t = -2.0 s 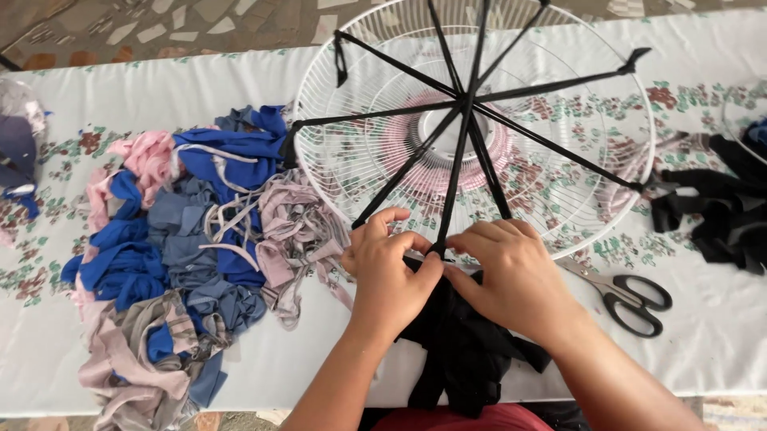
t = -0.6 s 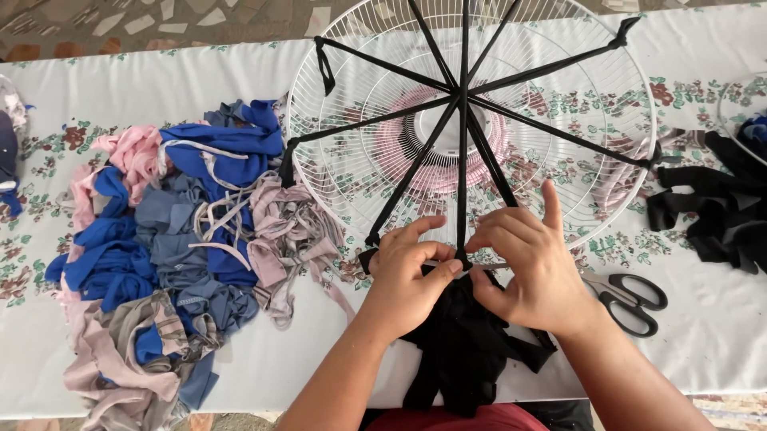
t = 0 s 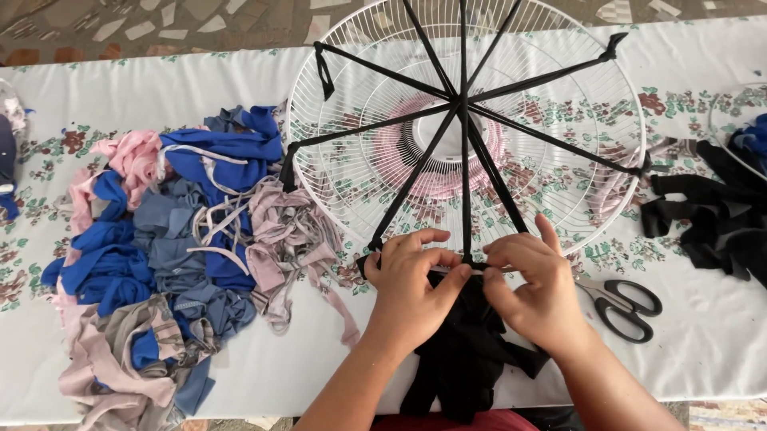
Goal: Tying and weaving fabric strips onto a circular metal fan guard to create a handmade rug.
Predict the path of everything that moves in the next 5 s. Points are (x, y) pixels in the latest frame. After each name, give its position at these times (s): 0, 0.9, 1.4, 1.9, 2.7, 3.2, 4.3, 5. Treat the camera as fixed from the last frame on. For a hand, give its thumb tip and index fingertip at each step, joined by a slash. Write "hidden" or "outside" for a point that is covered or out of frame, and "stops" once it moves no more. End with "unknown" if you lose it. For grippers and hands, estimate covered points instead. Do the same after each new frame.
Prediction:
small bunch of black fabric scraps: (465, 347) (465, 347) (465, 347) (465, 347) (465, 347) (465, 347) (455, 313) (461, 286)
left hand: (467, 269)/(457, 270) (465, 201)/(447, 223) (449, 189)/(433, 188) (476, 252)/(472, 225) (488, 265)/(481, 239) (426, 281)/(432, 265) (485, 380)/(515, 285) (438, 321)/(447, 298)
right hand: (487, 270)/(490, 276) (475, 294)/(477, 296) (490, 301)/(496, 286) (512, 265)/(483, 268) (516, 263)/(505, 255) (542, 238)/(525, 214) (519, 327)/(512, 310) (642, 229)/(650, 214)

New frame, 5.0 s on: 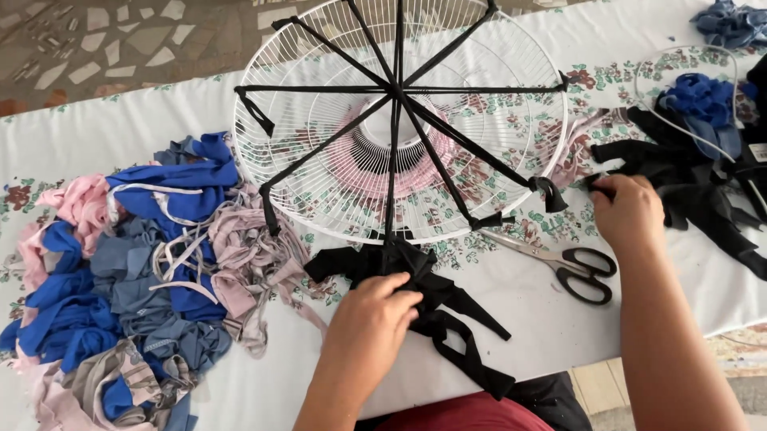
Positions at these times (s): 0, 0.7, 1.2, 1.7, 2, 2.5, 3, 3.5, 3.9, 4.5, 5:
long black fabric strip: hidden (459, 298) (433, 251) (457, 301) (451, 248) (446, 291) (423, 269) (475, 298) (441, 295) (466, 314) (442, 307)
wide black fabric strip: (611, 183) (612, 269) stops
small bunch of black fabric scraps: (413, 281) (370, 270) stops
left hand: (412, 319)/(418, 295) (446, 300)/(447, 290) (295, 255)/(291, 246) (438, 310)/(436, 303) (240, 286)/(256, 285) (431, 293)/(435, 294) (305, 269)/(317, 270) (433, 299)/(434, 299) (375, 283)/(380, 289) (445, 325)/(436, 325) (435, 320)/(423, 306)
right hand: (595, 200)/(600, 185) (484, 322)/(453, 275) (577, 242)/(567, 258) (487, 306)/(489, 327) (704, 183)/(711, 201) (444, 277)/(449, 273) (569, 196)/(580, 251) (504, 277)/(514, 240) (570, 248)/(567, 300) (489, 310)/(541, 270) (458, 319)/(471, 332)

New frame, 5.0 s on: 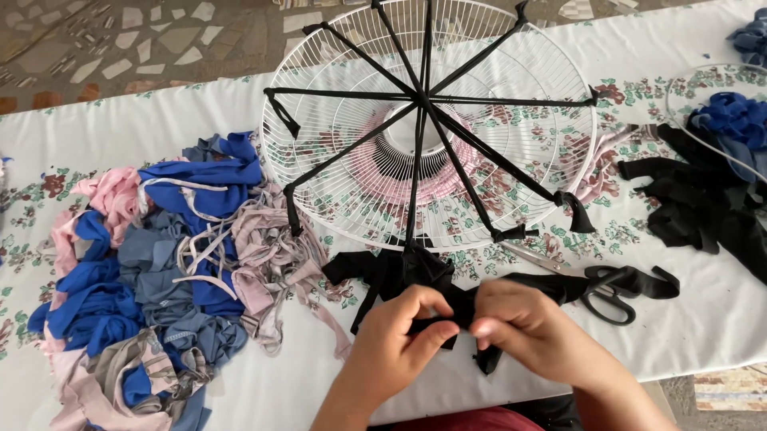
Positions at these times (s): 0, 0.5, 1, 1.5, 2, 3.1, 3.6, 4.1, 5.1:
long black fabric strip: (463, 314) (459, 305) (472, 294) (467, 302) (441, 284) (444, 288) (462, 299) (459, 282) (480, 253)
left hand: (455, 327)/(444, 312) (402, 307)/(402, 321) (407, 305)/(408, 310) (444, 296)/(446, 298) (338, 275)/(338, 272) (335, 275)/(339, 281) (464, 313)/(458, 312) (335, 268)/(345, 272) (434, 311)/(450, 293)
right hand: (479, 327)/(491, 341) (543, 273)/(558, 294) (618, 233)/(600, 278) (491, 284)/(495, 261) (584, 237)/(592, 280) (579, 249)/(584, 279) (484, 311)/(480, 324) (614, 229)/(623, 264) (513, 288)/(536, 266)

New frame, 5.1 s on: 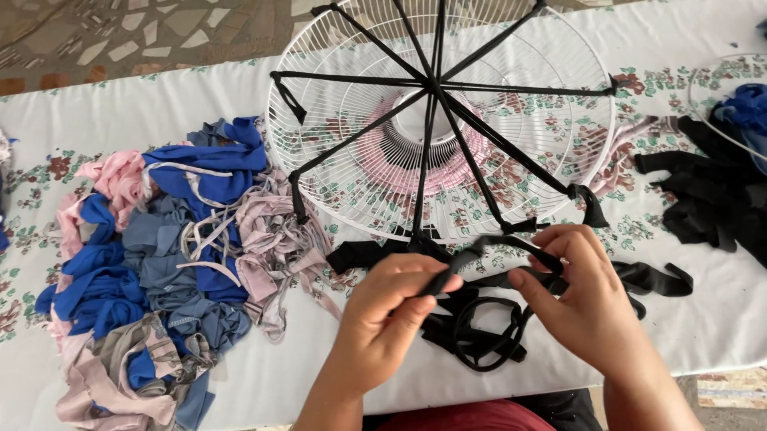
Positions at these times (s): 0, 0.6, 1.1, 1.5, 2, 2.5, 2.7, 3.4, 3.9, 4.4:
long black fabric strip: (485, 243) (554, 306) (442, 302) (504, 251) (452, 330) (482, 60) (471, 85) (437, 143) (429, 151) (436, 156)
left hand: (438, 302)/(454, 284) (494, 381)/(494, 367) (439, 304)/(442, 283) (478, 337)/(468, 275) (453, 329)/(476, 302) (394, 248)/(396, 224) (439, 256)/(442, 248) (411, 267)/(414, 254) (430, 282)/(419, 263) (430, 300)/(425, 273)
right hand: (519, 279)/(543, 257) (724, 272)/(683, 283) (469, 345)/(486, 351) (514, 288)/(502, 287) (479, 336)/(477, 332) (495, 109)/(484, 72) (492, 163)/(481, 151) (463, 267)/(445, 256) (462, 285)/(457, 266) (467, 274)/(454, 255)

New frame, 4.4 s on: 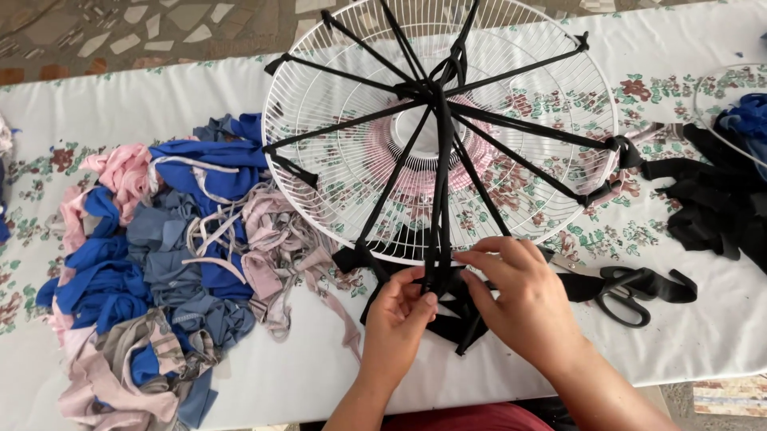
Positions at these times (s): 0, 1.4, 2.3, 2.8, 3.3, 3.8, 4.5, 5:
white wire fan guard with black spokes: (439, 122) (439, 122) (452, 115) (447, 113) (448, 119) (453, 121) stops
left hand: (432, 300)/(427, 273) (436, 278)/(431, 271) (401, 267)/(400, 265) (406, 267)/(403, 266) (411, 281)/(411, 282) (426, 275)/(419, 282) (434, 297)/(424, 261) (419, 290)/(421, 278)
right hand: (471, 275)/(459, 255) (447, 277)/(444, 277) (431, 250)/(412, 239) (430, 236)/(420, 227) (463, 272)/(454, 260) (466, 272)/(454, 262) (436, 256)/(429, 255) (451, 256)/(447, 258)

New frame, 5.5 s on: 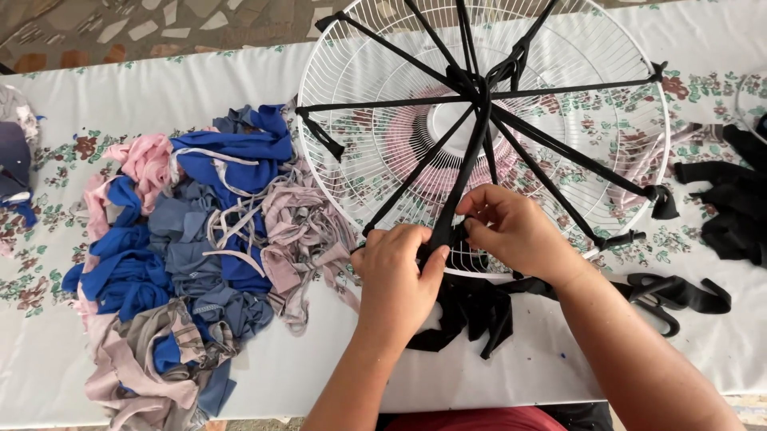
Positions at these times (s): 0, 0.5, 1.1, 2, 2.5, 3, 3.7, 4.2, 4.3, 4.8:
long black fabric strip: (470, 156) (473, 159) (480, 163) (489, 167) (496, 166) (492, 170) (495, 168) (501, 161) stops
left hand: (447, 252)/(432, 241) (438, 250)/(437, 244) (439, 245)/(438, 257) (436, 279)/(402, 212) (437, 273)/(433, 262) (427, 254)/(433, 265) (441, 279)/(433, 259) (447, 291)/(458, 277) (466, 309)/(479, 295) (455, 337)/(470, 319)
right hand: (473, 232)/(465, 217) (469, 220)/(467, 203) (451, 259)/(444, 228) (442, 261)/(437, 251) (455, 261)/(449, 249) (445, 269)/(440, 264) (462, 246)/(462, 254) (458, 243)/(451, 242) (451, 236)/(447, 233) (451, 235)/(449, 230)

